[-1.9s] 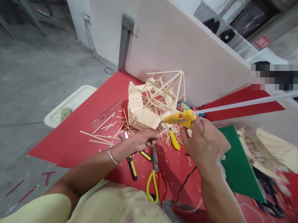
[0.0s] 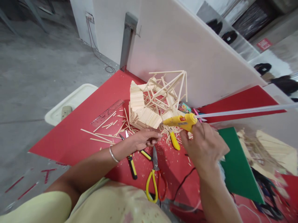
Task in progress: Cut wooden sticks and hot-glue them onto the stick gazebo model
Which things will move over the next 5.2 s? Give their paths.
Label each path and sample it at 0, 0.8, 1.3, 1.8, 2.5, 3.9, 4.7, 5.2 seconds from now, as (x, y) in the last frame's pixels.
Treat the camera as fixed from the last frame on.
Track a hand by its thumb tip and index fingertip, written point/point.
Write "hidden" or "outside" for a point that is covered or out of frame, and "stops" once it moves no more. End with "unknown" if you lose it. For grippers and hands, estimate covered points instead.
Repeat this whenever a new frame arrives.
yellow hot glue gun: (183, 121) (184, 121) (185, 121) (185, 122) (185, 122) (189, 123) (192, 128) (177, 166)
short wooden stick piece: (162, 132) (160, 126) (160, 125) (160, 125) (160, 125) hidden hidden hidden
left hand: (162, 136)/(158, 139) (160, 132)/(157, 135) (160, 131)/(157, 133) (158, 129)/(156, 131) (161, 132)/(158, 133) (160, 133)/(156, 135) (162, 136)/(158, 136) (160, 136)/(159, 137)
right hand: (188, 130)/(192, 121) (188, 129)/(195, 120) (189, 130)/(195, 121) (188, 129)/(196, 122) (188, 130)/(196, 123) (192, 132)/(197, 127) (192, 137)/(199, 137) (173, 173)/(178, 177)

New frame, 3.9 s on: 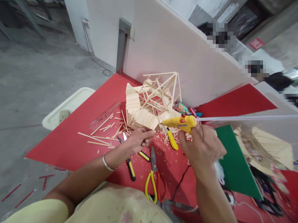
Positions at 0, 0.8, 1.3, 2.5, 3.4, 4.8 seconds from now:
yellow hot glue gun: (183, 123) (186, 128) (174, 167) (175, 169) stops
right hand: (186, 132)/(191, 126) (187, 136)/(194, 136) (171, 173)/(176, 176) (156, 130)/(156, 131) (158, 128)/(157, 136) (157, 127)/(157, 134)

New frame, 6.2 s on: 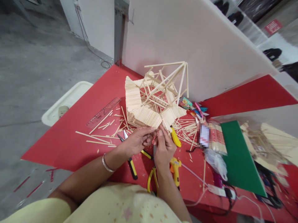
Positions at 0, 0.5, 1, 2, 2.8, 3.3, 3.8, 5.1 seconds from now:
small trimmed wooden stick piece: hidden hidden hidden hidden (156, 158) (151, 160) (146, 154) (156, 164)
left hand: (155, 129)/(156, 134) (161, 144)/(159, 143) (163, 144)/(155, 151) (144, 149)/(143, 153) (158, 161)/(155, 162) (152, 157)/(149, 156) (149, 156)/(146, 154) (159, 168)/(158, 169)
right hand: (160, 134)/(160, 125) (168, 146)/(165, 138) (172, 163)/(168, 155) (157, 140)/(155, 138) (161, 160)/(156, 161) (144, 178)/(147, 163) (161, 184)/(163, 171) (155, 183)/(159, 167)

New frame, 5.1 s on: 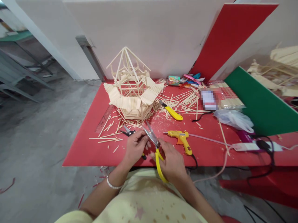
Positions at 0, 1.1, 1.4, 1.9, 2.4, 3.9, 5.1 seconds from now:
left hand: (150, 136)/(151, 139) (151, 139)/(152, 141) (150, 139)/(151, 142) (146, 134)/(146, 136) (144, 132)/(142, 134) (146, 135)/(147, 137) (144, 135)/(146, 138)
right hand: (157, 152)/(157, 139) (161, 157)/(158, 146) (160, 158)/(157, 149) (162, 154)/(163, 145) (157, 154)/(158, 143) stops

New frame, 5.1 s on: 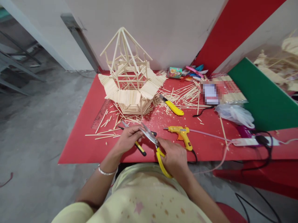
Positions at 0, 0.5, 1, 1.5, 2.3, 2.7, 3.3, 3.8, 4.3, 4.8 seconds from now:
scissors with yellow and red handles: (158, 147) (161, 144) (154, 140) (159, 140) (149, 137) (149, 137) (155, 138) (162, 139) (160, 141) (158, 143)
small trimmed wooden stick piece: (143, 130) (144, 131) (140, 130) (141, 126) (144, 115) (143, 111) (143, 115) (145, 122) (151, 130) (150, 133)
left hand: (145, 132)/(146, 135) (143, 129)/(142, 130) (140, 128)/(141, 127) (139, 125)/(139, 126) (140, 115)/(144, 117) (143, 112)/(143, 112) (144, 116)/(144, 115) (147, 124)/(146, 122) (152, 130)/(154, 131) (152, 132)/(153, 133)
right hand: (159, 149)/(157, 140) (162, 146)/(164, 139) (152, 141)/(156, 133) (160, 146)/(163, 138) (150, 122)/(146, 117) (147, 120)/(144, 117) (160, 141)/(160, 133) (161, 147)/(164, 132) (159, 145)/(162, 132) (156, 148)/(159, 135)

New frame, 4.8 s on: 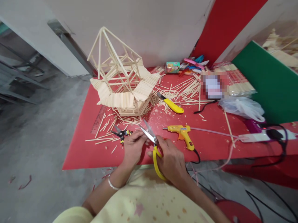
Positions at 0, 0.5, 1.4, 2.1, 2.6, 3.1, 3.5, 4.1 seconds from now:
yellow hot glue gun: (182, 133) (182, 133) (182, 133) (182, 133) (179, 130) (186, 126) (178, 104) (166, 97)
scissors with yellow and red handles: (156, 146) (156, 149) (156, 149) (161, 143) (157, 140) stops
small trimmed wooden stick piece: (146, 136) (146, 136) (143, 136) (145, 132) (142, 126) (136, 118) (132, 106) (132, 101)
left hand: (148, 135)/(149, 136) (147, 138)/(148, 136) (144, 137)/(146, 138) (146, 134)/(145, 132) (141, 128)/(141, 129) (136, 121)/(137, 120) (133, 109)/(134, 111) (132, 104)/(131, 106)
right hand: (154, 151)/(157, 137) (154, 153)/(155, 143) (153, 153)/(155, 140) (160, 146)/(165, 137) (177, 140)/(179, 135) (186, 136)/(189, 134) (170, 120)/(182, 117) (161, 112)/(174, 112)

